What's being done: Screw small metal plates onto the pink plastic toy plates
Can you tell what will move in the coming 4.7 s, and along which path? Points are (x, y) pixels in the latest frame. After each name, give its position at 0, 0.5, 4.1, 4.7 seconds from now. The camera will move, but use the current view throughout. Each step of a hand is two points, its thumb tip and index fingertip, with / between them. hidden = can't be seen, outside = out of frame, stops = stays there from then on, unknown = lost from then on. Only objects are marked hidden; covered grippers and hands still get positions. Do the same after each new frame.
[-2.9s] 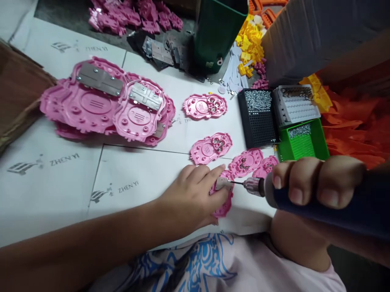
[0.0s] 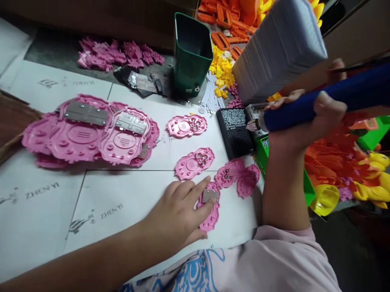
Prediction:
blue electric screwdriver: (320, 105) (306, 104) hidden (347, 176)
pink toy plate with silver cover: (208, 207) (209, 207) (196, 178) (117, 125)
left hand: (205, 233)/(213, 201) (206, 234)/(214, 202) (201, 195)/(198, 166) (129, 141)/(117, 95)
right hand: (327, 96)/(324, 82) (307, 95)/(301, 98) unknown

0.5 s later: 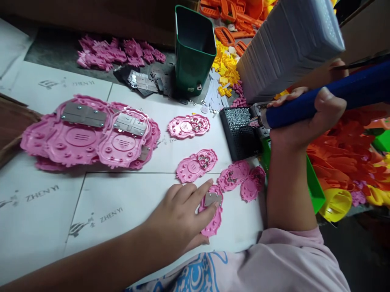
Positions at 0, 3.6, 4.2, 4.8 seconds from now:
blue electric screwdriver: (320, 103) hidden (370, 187) (376, 178)
pink toy plate with silver cover: (211, 211) (198, 181) (115, 126) (97, 111)
left hand: (208, 239)/(216, 206) (202, 199)/(199, 169) (128, 143)/(115, 95) (133, 119)/(131, 95)

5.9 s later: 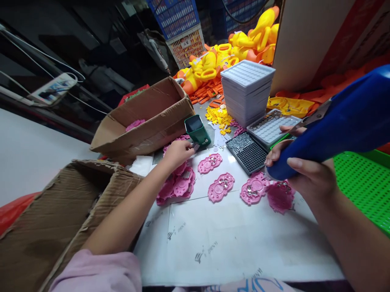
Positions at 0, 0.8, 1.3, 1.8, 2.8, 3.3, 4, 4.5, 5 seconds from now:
blue electric screwdriver: (332, 130) (326, 138) (329, 134) (326, 135) (300, 151) (300, 79) (266, 91) (259, 102) (234, 162)
pink toy plate: (221, 187) (221, 187) (224, 184) (226, 192) (229, 210) (233, 212) (226, 206) stops
small dark metal plate: (193, 145) (214, 169) (224, 183) (227, 189) (231, 202) (234, 201) (227, 196) stops
left hand: (193, 150)/(192, 154) (213, 171)/(217, 170) (217, 186)/(222, 185) unknown
right hand: (283, 159)/(286, 129) (286, 160)/(285, 128) (287, 160)/(284, 128) (285, 159)/(288, 128) (291, 162)/(286, 128) (269, 118)/(266, 98) (244, 118)/(250, 114) (246, 116)/(243, 103) (241, 164)/(233, 134)

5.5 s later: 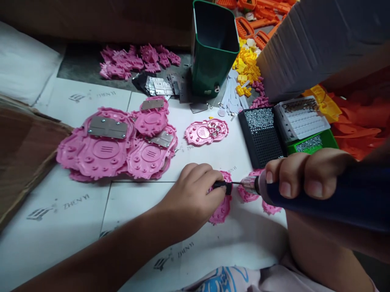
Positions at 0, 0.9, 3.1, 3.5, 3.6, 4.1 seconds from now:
blue electric screwdriver: (323, 191) (319, 187) hidden outside outside outside
pink toy plate: (221, 199) (221, 197) (222, 194) (221, 195) (220, 191) (223, 182)
small dark metal plate: (223, 187) (224, 187) (227, 188) (226, 188) (227, 185) (227, 181)
left hand: (218, 191)/(220, 195) (218, 191)/(224, 192) (219, 191)/(226, 193) (231, 214)/(226, 187) (224, 202)/(226, 183) (212, 194)/(228, 186)
right hand: (360, 205)/(324, 206) (348, 191)/(331, 197) unknown

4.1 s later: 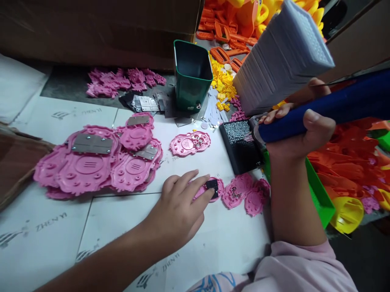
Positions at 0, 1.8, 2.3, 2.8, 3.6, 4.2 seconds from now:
blue electric screwdriver: (320, 114) hidden hidden (250, 181) (327, 112) (311, 115)
left hand: (198, 202)/(212, 193) (202, 193)/(207, 187) (203, 194)/(207, 186) (204, 194)/(208, 186) (196, 200)/(210, 192) (210, 207)/(208, 186)

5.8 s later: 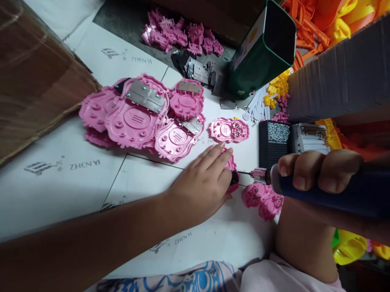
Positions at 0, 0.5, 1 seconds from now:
left hand: (230, 188)/(228, 170) (229, 185)/(227, 172) (223, 193)/(230, 175)

